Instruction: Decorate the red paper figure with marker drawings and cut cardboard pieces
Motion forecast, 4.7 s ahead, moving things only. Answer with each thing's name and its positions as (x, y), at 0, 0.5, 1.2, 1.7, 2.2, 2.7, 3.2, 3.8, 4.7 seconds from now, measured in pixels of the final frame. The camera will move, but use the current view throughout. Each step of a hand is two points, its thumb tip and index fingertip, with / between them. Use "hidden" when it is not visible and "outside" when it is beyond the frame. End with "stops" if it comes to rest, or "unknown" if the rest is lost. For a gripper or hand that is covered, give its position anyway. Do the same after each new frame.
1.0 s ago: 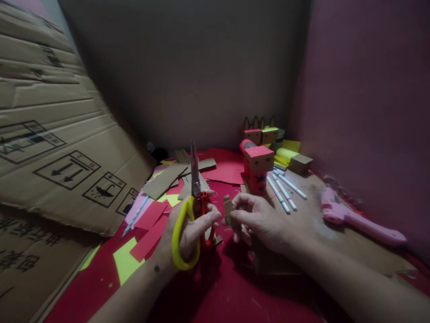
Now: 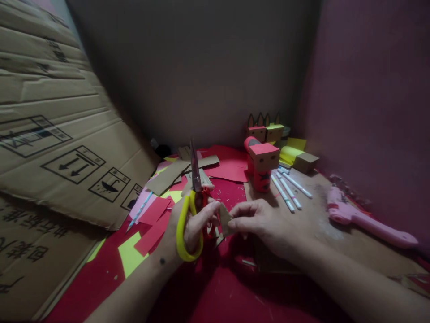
scissors with yellow and red handles: (196, 194) (212, 212) (216, 215) (214, 218) (214, 220) (194, 191) (199, 202) (190, 199) (190, 199)
small pointed cardboard piece: (225, 220) (244, 184) (242, 189) (241, 191) (240, 192) (236, 201) (236, 208) (233, 212) (237, 191)
small rectangular cardboard piece: (212, 228) (212, 228) (212, 228) (212, 228) (212, 228) (212, 228) (212, 228) (211, 232) (238, 191)
left hand: (218, 199)/(214, 191) (219, 221)/(221, 215) (222, 225)/(224, 221) (218, 228)/(214, 230) (214, 226)/(210, 229) (199, 200)/(200, 191) (199, 210)/(199, 207) (208, 226)/(211, 223) (240, 199)/(237, 200)
right hand: (229, 226)/(229, 228) (245, 188)/(249, 191) (242, 193)/(243, 194) (242, 196)/(242, 197) (240, 197)/(240, 200) (236, 204)/(240, 202) (237, 207)/(241, 208) (234, 216)/(236, 209) (238, 194)/(245, 196)

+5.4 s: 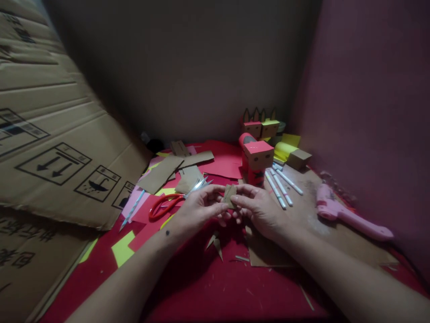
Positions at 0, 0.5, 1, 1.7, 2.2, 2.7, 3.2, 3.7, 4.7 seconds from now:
small rectangular cardboard piece: (228, 198) (229, 198) (229, 200) (229, 200) (229, 198) (228, 199) (229, 198) (226, 203) (219, 200)
left hand: (233, 206)/(232, 194) (236, 205)/(238, 200) (236, 207)/(236, 199) (235, 204)/(231, 198) (232, 207)/(231, 201) (233, 207)/(232, 201) (231, 205)/(231, 204) (227, 198)/(228, 207) (218, 194)/(217, 200)
right hand: (229, 198)/(227, 193) (230, 200)/(230, 192) (229, 200)/(229, 193) (229, 201)/(230, 195) (228, 205)/(228, 197) (229, 205)/(230, 197) (229, 206)/(228, 197) (227, 208)/(222, 198) (240, 201)/(239, 194)

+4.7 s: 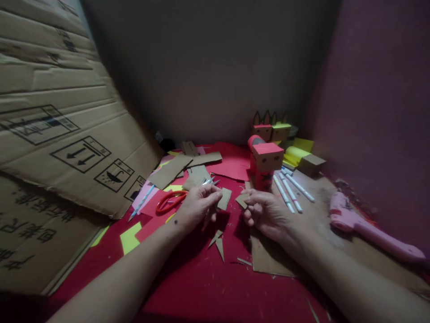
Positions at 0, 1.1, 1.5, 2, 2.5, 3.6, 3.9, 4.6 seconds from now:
scissors with yellow and red handles: (188, 193) (188, 193) (188, 193) (192, 196) (189, 192) (212, 220) (214, 219) (208, 215)
small rectangular cardboard piece: (224, 199) (227, 209) (224, 214) stops
left hand: (224, 192)/(222, 199) (229, 201)/(230, 205) (217, 195)/(220, 201) (189, 204)/(188, 199) (182, 206)/(181, 188) (211, 226)/(212, 218) (212, 227)/(211, 220) (204, 228)/(211, 212)

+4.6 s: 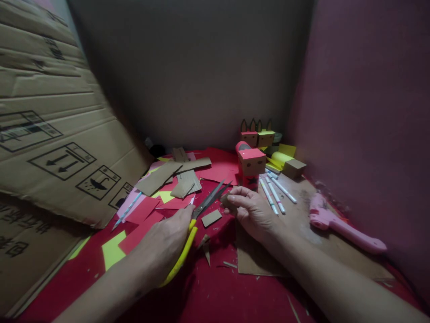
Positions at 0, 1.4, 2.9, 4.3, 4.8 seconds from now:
scissors with yellow and red handles: (193, 220) hidden (203, 209) (206, 211) (192, 191)
small pointed cardboard piece: (228, 203) (224, 205) (229, 194) (228, 196) (219, 203)
right hand: (227, 198)/(234, 195) (225, 201)/(228, 197) (229, 190)/(230, 187) (228, 193)/(232, 193) (216, 210)/(217, 192)

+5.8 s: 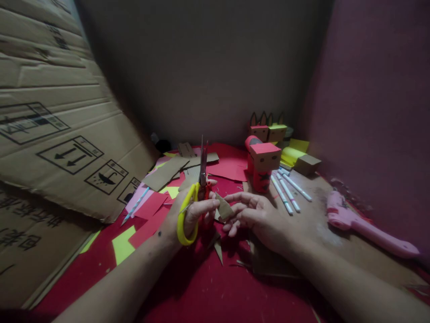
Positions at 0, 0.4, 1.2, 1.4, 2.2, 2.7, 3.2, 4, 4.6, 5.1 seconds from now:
scissors with yellow and red handles: (201, 187) (204, 188) (205, 189) (205, 189) (207, 190) (200, 187) (210, 192) (215, 202) (219, 210) (219, 211)
small pointed cardboard piece: (224, 210) (226, 212) (232, 205) (237, 198) (227, 213) (233, 208) (234, 206) (238, 199) (245, 190) (245, 191)
right hand: (233, 218)/(226, 204) (224, 209)/(225, 211) (233, 201)/(237, 202) (237, 195)/(241, 197) (227, 210)/(231, 214) (233, 211)/(232, 201) (232, 202)/(240, 199) (239, 192)/(245, 190) (248, 183)/(253, 185) (247, 185)/(252, 187)

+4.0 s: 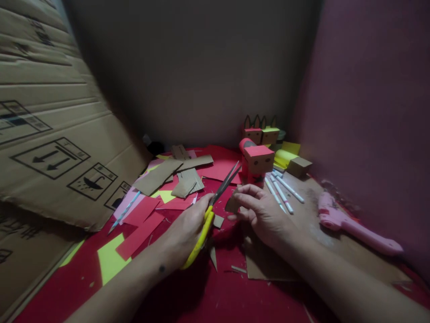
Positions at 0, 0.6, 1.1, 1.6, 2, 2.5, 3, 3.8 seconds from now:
scissors with yellow and red handles: (209, 207) (214, 215) (213, 216) (213, 217) (213, 218) (212, 214) (213, 218) (213, 219)
small pointed cardboard piece: (232, 203) (240, 193) (239, 194) (238, 195) stops
right hand: (233, 196)/(240, 193) (242, 187)/(247, 188) (241, 188)/(246, 191) stops

